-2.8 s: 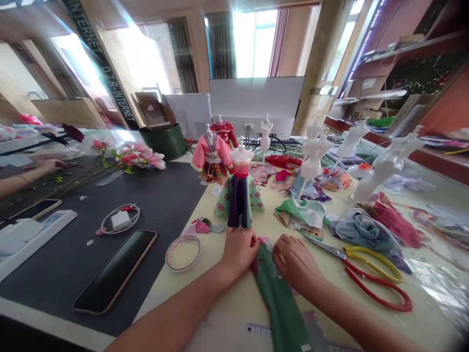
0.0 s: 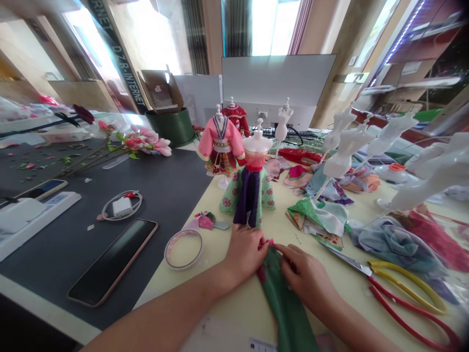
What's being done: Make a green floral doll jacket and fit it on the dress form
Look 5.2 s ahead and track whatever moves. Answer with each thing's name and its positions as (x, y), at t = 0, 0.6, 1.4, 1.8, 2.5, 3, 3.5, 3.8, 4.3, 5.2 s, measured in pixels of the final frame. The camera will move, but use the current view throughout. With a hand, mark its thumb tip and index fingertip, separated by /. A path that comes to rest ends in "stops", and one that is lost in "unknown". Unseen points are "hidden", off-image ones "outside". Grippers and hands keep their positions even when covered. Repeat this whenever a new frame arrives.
right hand: (285, 259)/(270, 246) (286, 261)/(270, 246) (285, 261)/(269, 243) (285, 260)/(269, 243) (279, 249)/(276, 252) (280, 245)/(281, 254) (279, 248)/(271, 249) stops

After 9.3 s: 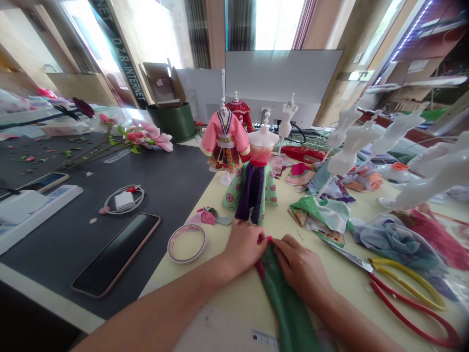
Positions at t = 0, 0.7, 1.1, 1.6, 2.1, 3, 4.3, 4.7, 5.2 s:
green fabric strip with pink ends: (285, 296) (285, 296) (285, 296) (285, 296) (288, 304) (288, 310) (288, 315) stops
left hand: (266, 235)/(264, 243) (266, 235)/(264, 243) (266, 235)/(265, 243) (267, 234)/(264, 241) (265, 234)/(264, 240) (265, 234)/(264, 240) (269, 235)/(267, 240) (268, 236)/(267, 237) (276, 272)/(273, 268)
right hand: (279, 248)/(271, 247) (277, 247)/(271, 248) (277, 247)/(271, 248) (279, 249)/(273, 249) (288, 264)/(280, 252) (292, 277)/(287, 276) (292, 277)/(285, 273) stops

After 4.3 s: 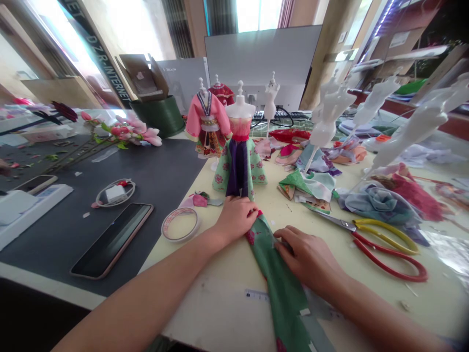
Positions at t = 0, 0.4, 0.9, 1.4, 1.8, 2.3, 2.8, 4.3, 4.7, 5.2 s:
left hand: (258, 210)/(258, 215) (257, 211)/(256, 212) (263, 238)/(262, 236) (267, 252)/(266, 241) (265, 242)/(270, 222) (264, 242)/(269, 227) (263, 243)/(269, 229) stops
right hand: (280, 242)/(275, 241) (280, 242)/(275, 241) (280, 241)/(274, 240) (280, 243)/(274, 244) (279, 242)/(273, 243) (279, 241)/(273, 243) (280, 243)/(274, 244) (282, 249)/(275, 249) (280, 248)/(277, 250) (277, 244)/(275, 245)

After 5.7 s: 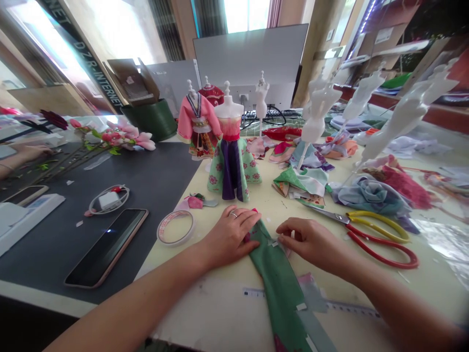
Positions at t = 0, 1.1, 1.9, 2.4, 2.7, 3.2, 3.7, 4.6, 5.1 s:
green fabric strip with pink ends: (277, 272) (277, 279) (273, 258) (273, 260) (274, 260) (275, 261) stops
left hand: (259, 243)/(263, 216) (248, 223)/(244, 206) (268, 201)/(268, 188) (277, 229)/(280, 227) (276, 230)/(280, 228) (276, 227)/(278, 229) stops
right hand: (284, 237)/(279, 238) (291, 246)/(282, 239) (293, 227)/(287, 219) (294, 234)/(287, 217) (305, 240)/(293, 222) (300, 234)/(290, 236) (295, 229)/(288, 230) (292, 227)/(288, 231) (292, 224)/(288, 227)

